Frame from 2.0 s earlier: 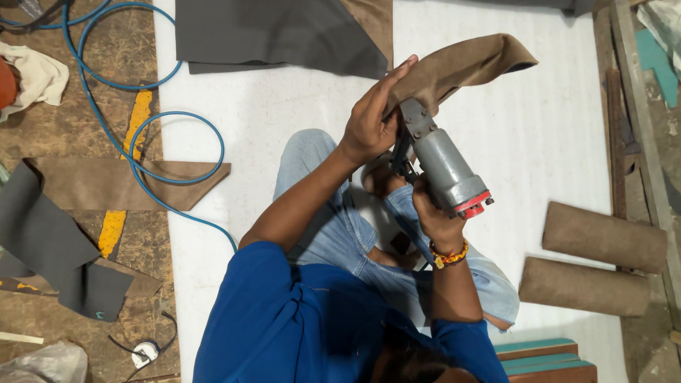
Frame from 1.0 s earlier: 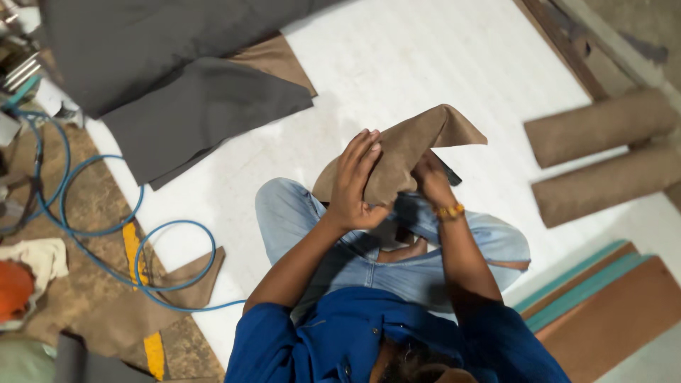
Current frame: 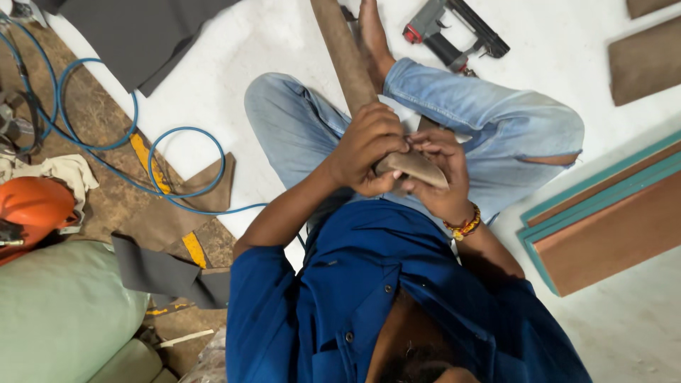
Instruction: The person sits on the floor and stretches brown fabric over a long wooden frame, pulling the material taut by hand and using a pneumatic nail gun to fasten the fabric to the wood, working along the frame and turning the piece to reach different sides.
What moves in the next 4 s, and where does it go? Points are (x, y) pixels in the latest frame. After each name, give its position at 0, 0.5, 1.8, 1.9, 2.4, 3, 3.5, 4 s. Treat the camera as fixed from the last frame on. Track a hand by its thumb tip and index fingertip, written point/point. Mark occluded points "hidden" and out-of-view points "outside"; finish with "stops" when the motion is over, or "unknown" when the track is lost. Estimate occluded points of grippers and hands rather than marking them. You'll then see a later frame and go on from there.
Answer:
wooden panel covered in brown fabric: (375, 119) (377, 108) (369, 81) (349, 66) (280, 63) (299, 20) (312, 4) outside
left hand: (395, 172)/(401, 147) (405, 165)/(400, 148) (360, 86)/(379, 80) (314, 47)/(343, 14) (263, 114)/(252, 20) (258, 65)/outside (268, 35)/outside (279, 12)/outside
right hand: (410, 182)/(429, 152) (450, 166)/(442, 157) (401, 27)/(395, 68) outside/(370, 41) (307, 5)/(303, 35) (291, 41)/(311, 74) (338, 12)/outside (338, 6)/(331, 13)

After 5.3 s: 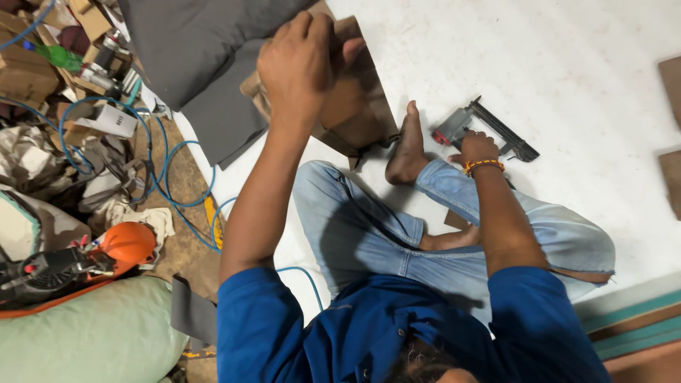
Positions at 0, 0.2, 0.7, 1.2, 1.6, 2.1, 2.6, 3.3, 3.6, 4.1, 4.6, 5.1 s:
wooden panel covered in brown fabric: (343, 94) (340, 92) (339, 94) (340, 95) (342, 95) (337, 100) (332, 92) (387, 89) (438, 117) (434, 138) (402, 118) (372, 114)
gray and red pneumatic nail gun: (482, 131) (463, 109) (424, 107) (423, 103) (419, 104) (411, 96) (506, 83) (497, 147) stops
left hand: (359, 40)/(322, 31) (361, 35)/(324, 26) (350, 39)/(336, 40) (369, 48)/(338, 43) (364, 50)/(339, 47) (359, 51)/(331, 51) (350, 74)/(321, 11) (392, 116)/(358, 55) (459, 167)/(412, 101) (392, 116)/(398, 107) (427, 119)/(427, 60) (365, 65)/(367, 22)
right hand: (450, 157)/(471, 137) (456, 129)/(471, 119) (408, 136)/(416, 127) (403, 132)/(409, 117) (402, 132)/(403, 117) (397, 125)/(398, 116) (491, 103)/(501, 82) (431, 42)/(407, 47) (510, 56)/(474, 61) (477, 87)/(456, 98) (433, 79)/(413, 59) (404, 47)/(389, 43)

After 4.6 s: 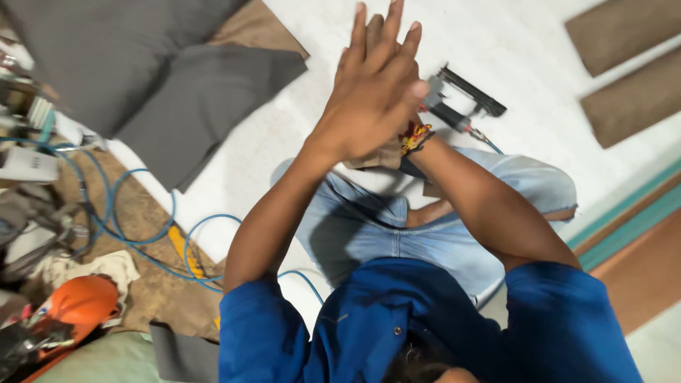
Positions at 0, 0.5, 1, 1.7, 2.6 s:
wooden panel covered in brown fabric: (378, 101) (344, 103) (307, 117) (298, 123) (297, 126)
gray and red pneumatic nail gun: (458, 99) (458, 99) (458, 99) (449, 97) (319, 75)
left hand: (408, 96)/(397, 41) (335, 54)/(328, 10) (288, 102)/(276, 40) (267, 124)/(245, 82) (262, 127)/(248, 84)
right hand: (398, 59)/(376, 43) (366, 33)/(346, 31) (294, 38)/(286, 47) (443, 123)/(447, 103) (329, 95)/(324, 82)

